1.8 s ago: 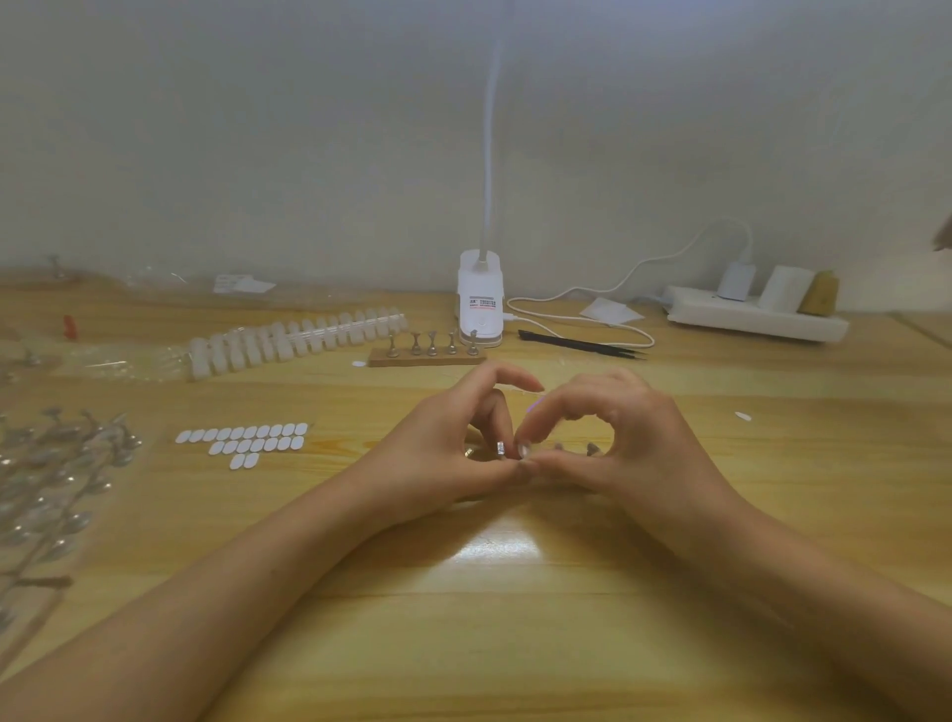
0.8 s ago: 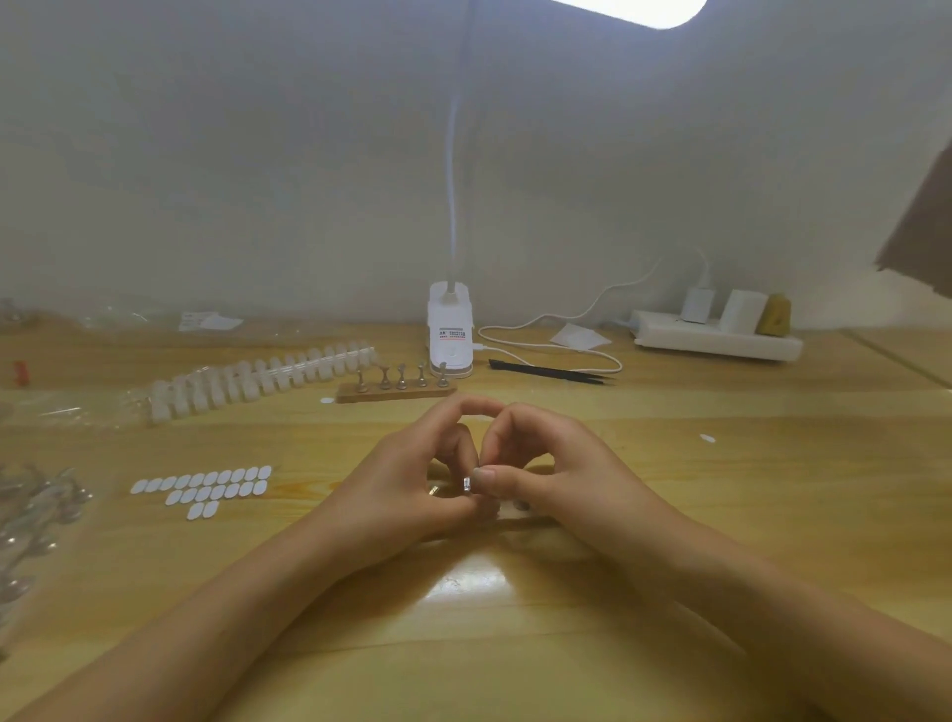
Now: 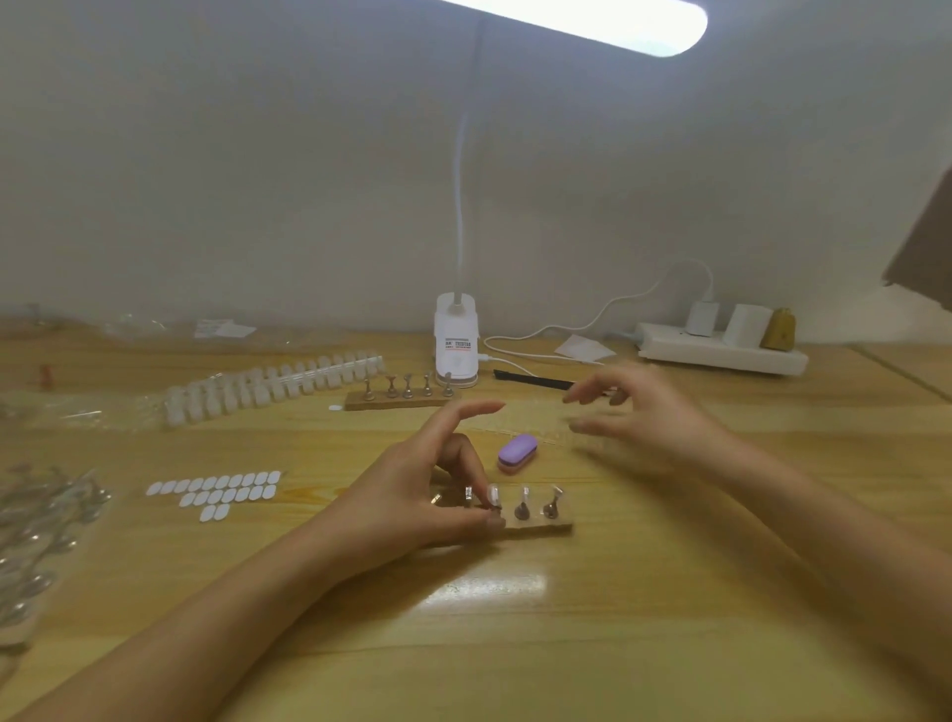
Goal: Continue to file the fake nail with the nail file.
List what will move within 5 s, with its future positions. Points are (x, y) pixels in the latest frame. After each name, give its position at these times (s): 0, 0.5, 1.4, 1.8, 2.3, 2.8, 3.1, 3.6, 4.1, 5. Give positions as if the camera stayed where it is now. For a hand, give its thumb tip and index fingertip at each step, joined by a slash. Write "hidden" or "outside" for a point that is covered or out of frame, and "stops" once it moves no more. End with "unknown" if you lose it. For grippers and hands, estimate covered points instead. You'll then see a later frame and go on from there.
purple nail buffer: (518, 453) (518, 453) (518, 453) (518, 453) (507, 460) (493, 448) (493, 455) (495, 448) (503, 432) (501, 426)
clear fake nail: hidden hidden (445, 431) (427, 395) (483, 430) (486, 427) stops
left hand: (508, 521)/(509, 399) (428, 416)/(447, 403) (443, 431)/(432, 426) (427, 393)/(424, 399) (487, 434)/(474, 432) (486, 424)/(481, 428) (486, 426)/(479, 429) (488, 430)/(482, 431) (487, 426)/(481, 429) (488, 423)/(483, 425)
right hand: (568, 426)/(566, 408) (553, 451)/(557, 430) (553, 426)/(541, 420) (559, 420)/(540, 407) (513, 463)/(502, 444) (503, 437)/(487, 421) (506, 436)/(498, 426) (509, 429)/(504, 423) (516, 415)/(518, 410) (521, 411)/(521, 405)

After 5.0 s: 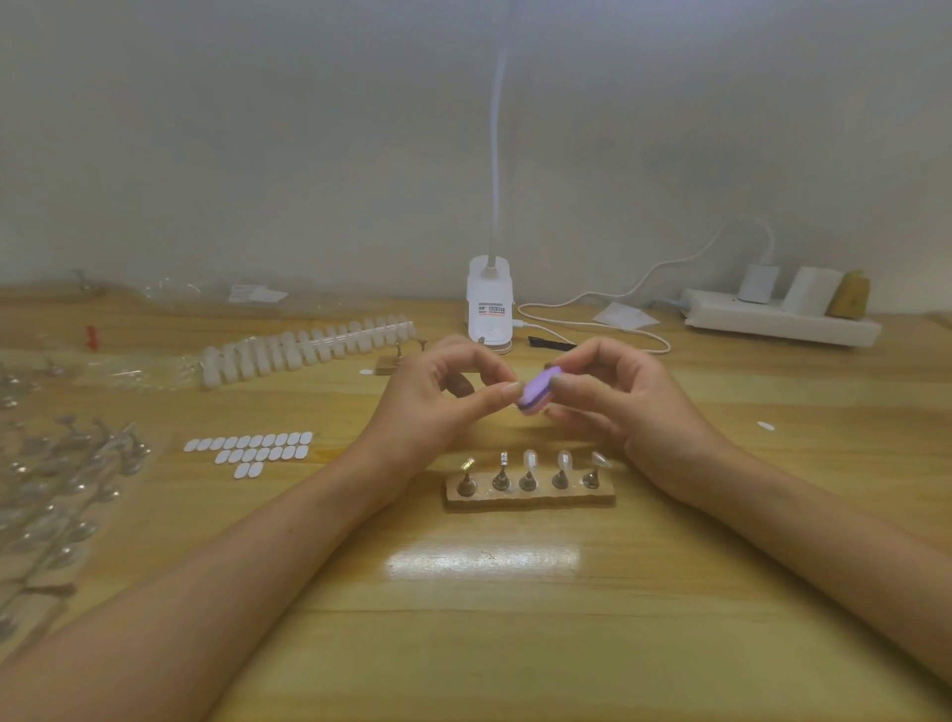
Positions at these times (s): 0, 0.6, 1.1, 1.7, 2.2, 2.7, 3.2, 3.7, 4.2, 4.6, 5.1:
purple nail buffer: (540, 389) (539, 383) (546, 372) (543, 391) (532, 403) (534, 402) (525, 409) (542, 382) (524, 407) (538, 389) (518, 421)
right hand: (561, 375)/(560, 369) (552, 374)/(551, 366) (562, 366)/(560, 359) (557, 374)/(557, 370) (553, 376)/(558, 376) (551, 377)/(558, 379) (544, 382)/(548, 381) (567, 360)/(568, 356) (544, 388)/(545, 381) (559, 372)/(561, 365) (539, 397)/(541, 380)

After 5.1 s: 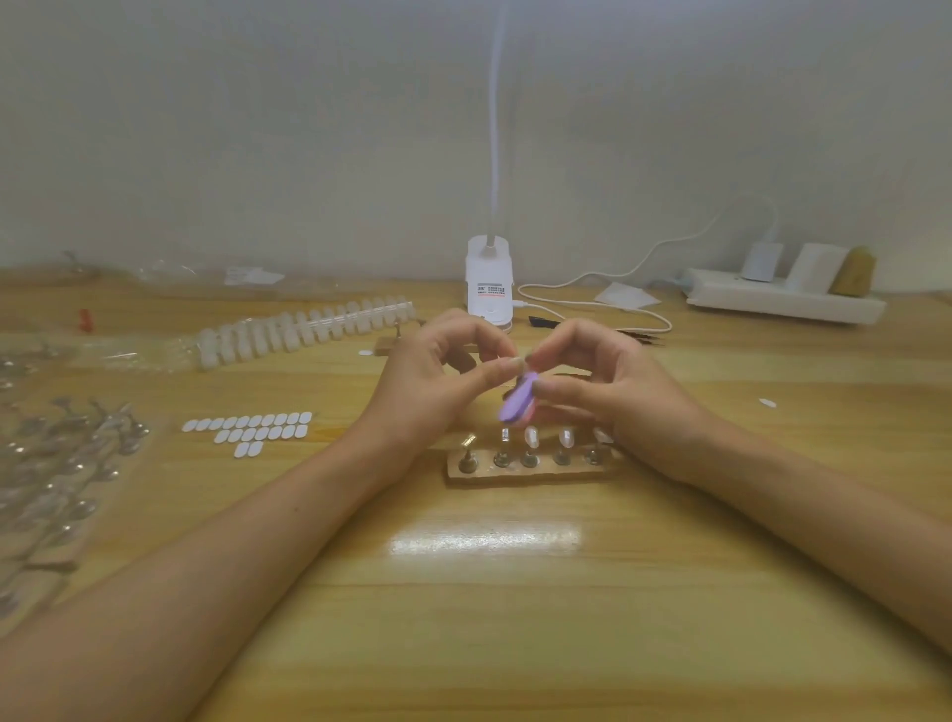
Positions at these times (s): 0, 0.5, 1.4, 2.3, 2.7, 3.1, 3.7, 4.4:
clear fake nail: (525, 363) (526, 365) (526, 363) (512, 428) (499, 438) (501, 436) (499, 428) (520, 432)
clear strip of nail tips: (517, 378) (517, 378) (517, 378) (517, 378) (517, 378) (517, 378) (509, 368) (502, 361)
left hand: (524, 361)/(516, 366) (524, 366)/(519, 368) (526, 362)/(517, 368) (525, 458)/(530, 370) (525, 446)/(531, 366) (519, 446)/(525, 352) (522, 457)/(531, 347) (481, 466)/(520, 378)
right hand: (540, 373)/(542, 357) (547, 366)/(542, 326) (547, 381)/(537, 351) (506, 435)/(514, 417) (491, 448)/(507, 436) (493, 445)/(505, 438) (492, 418)/(501, 407) (490, 362)/(493, 354)

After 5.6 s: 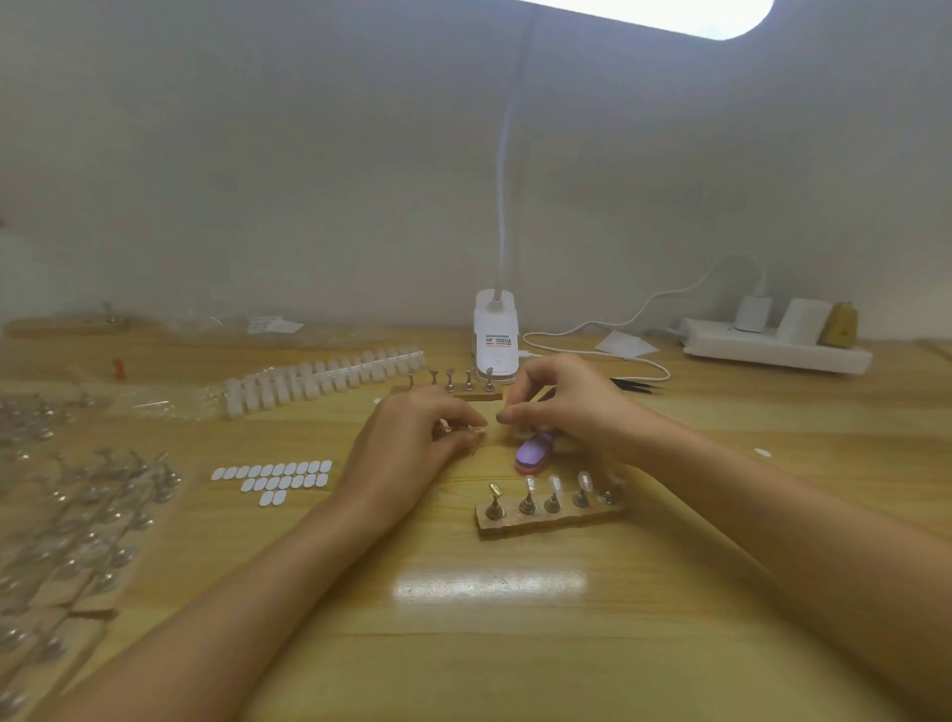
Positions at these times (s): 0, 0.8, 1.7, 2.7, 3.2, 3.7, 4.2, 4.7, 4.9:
purple nail buffer: (534, 453) (534, 453) (534, 453) (524, 426) (521, 437) (534, 439) (530, 434) (538, 420) (527, 439)
clear fake nail: hidden (482, 438) (479, 401) (498, 406) (497, 397) (519, 423) (515, 424) (519, 422) (515, 414)
left hand: (484, 432)/(490, 417) (477, 441)/(484, 426) (486, 406)/(483, 395) (502, 403)/(496, 407) (496, 397)/(493, 402) (523, 424)/(516, 427) (517, 427)/(513, 423) (519, 420)/(515, 419) (512, 413)/(504, 414)
right hand: (494, 417)/(512, 412) (495, 425)/(500, 426) (480, 391)/(470, 416) (521, 424)/(506, 421) (523, 428)/(522, 416) (529, 421)/(515, 403) (533, 410)/(525, 392) (537, 402)/(519, 384) (520, 414)/(519, 405)

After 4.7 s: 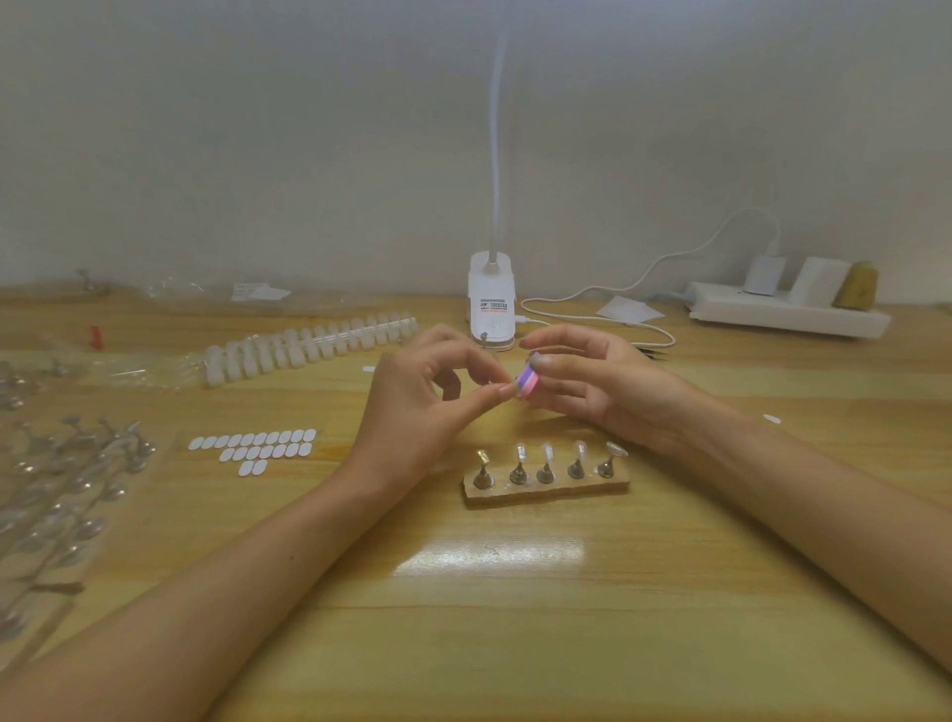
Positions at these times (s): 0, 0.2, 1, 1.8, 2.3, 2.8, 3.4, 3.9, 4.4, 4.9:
purple nail buffer: (528, 378) (515, 398) (508, 397) (508, 387) (504, 379) (510, 365) (520, 373) (528, 360) (525, 373) (521, 380)
clear fake nail: (513, 387) (508, 379) (504, 377) (500, 372) (494, 369) (491, 363) (495, 363) (494, 361) (496, 365) (499, 368)
left hand: (512, 385)/(508, 384) (505, 378)/(497, 379) (500, 375)/(497, 378) (500, 374)/(497, 378) (497, 371)/(493, 374) (492, 366)/(489, 369) (496, 363)/(492, 366) (494, 363)/(492, 368) stops
right hand: (532, 366)/(514, 347) (514, 378)/(513, 369) (513, 374)/(521, 372) (519, 376)/(520, 361) (522, 370)/(519, 356) (521, 359)/(526, 348) (527, 367)/(534, 358) (532, 360)/(550, 355) (530, 364)/(557, 368) (531, 372)/(540, 365)

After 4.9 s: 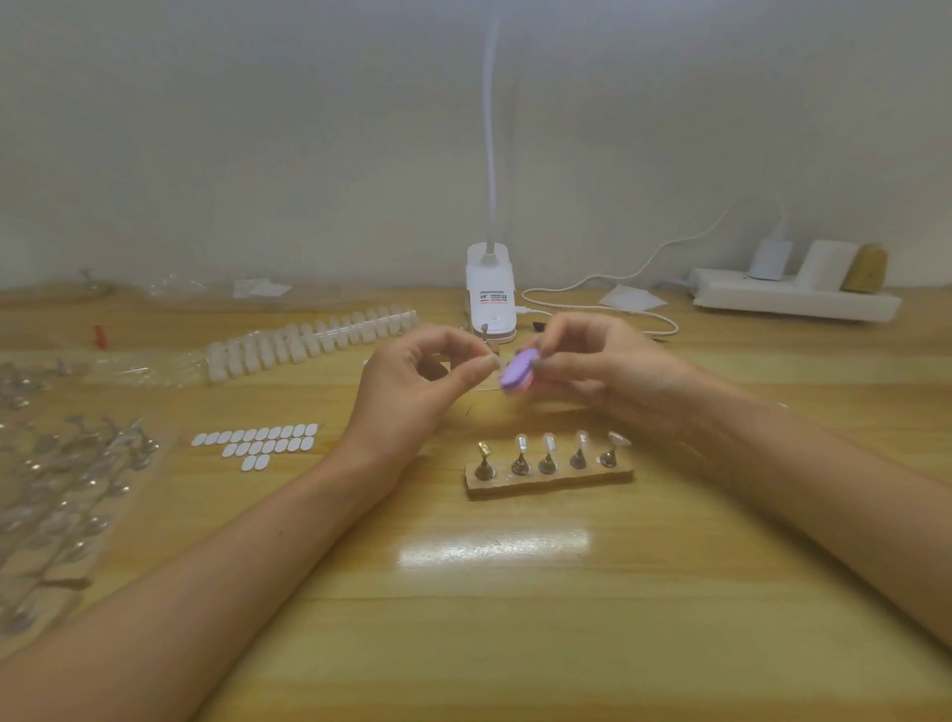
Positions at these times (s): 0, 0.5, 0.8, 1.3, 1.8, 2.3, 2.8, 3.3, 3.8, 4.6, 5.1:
purple nail buffer: (519, 369) (521, 371) (511, 386) (510, 380) (505, 380) (516, 357) (506, 373) (514, 361) (522, 389) (517, 396) hidden
clear fake nail: (498, 359) (497, 359) (500, 365) (501, 363) (497, 361) (497, 360) (494, 358) (495, 355) (500, 356) (503, 305) (482, 448)
left hand: (498, 358)/(492, 365) (499, 360)/(492, 368) (501, 363)/(496, 370) (499, 363)/(495, 365) (497, 362)/(494, 365) (499, 360)/(493, 364) (495, 358)/(491, 361) (499, 359)/(495, 362) (502, 359)/(497, 363) (515, 286)/(507, 321) (495, 470)/(496, 382)
right hand: (531, 362)/(540, 354) (528, 354)/(528, 343) (523, 365)/(521, 354) (520, 363)/(530, 355) (522, 367)/(533, 360) (531, 352)/(521, 328) (523, 362)/(500, 323) (527, 357)/(506, 308) (527, 397)/(510, 356) (499, 333)/(509, 301) (487, 471)/(471, 442)

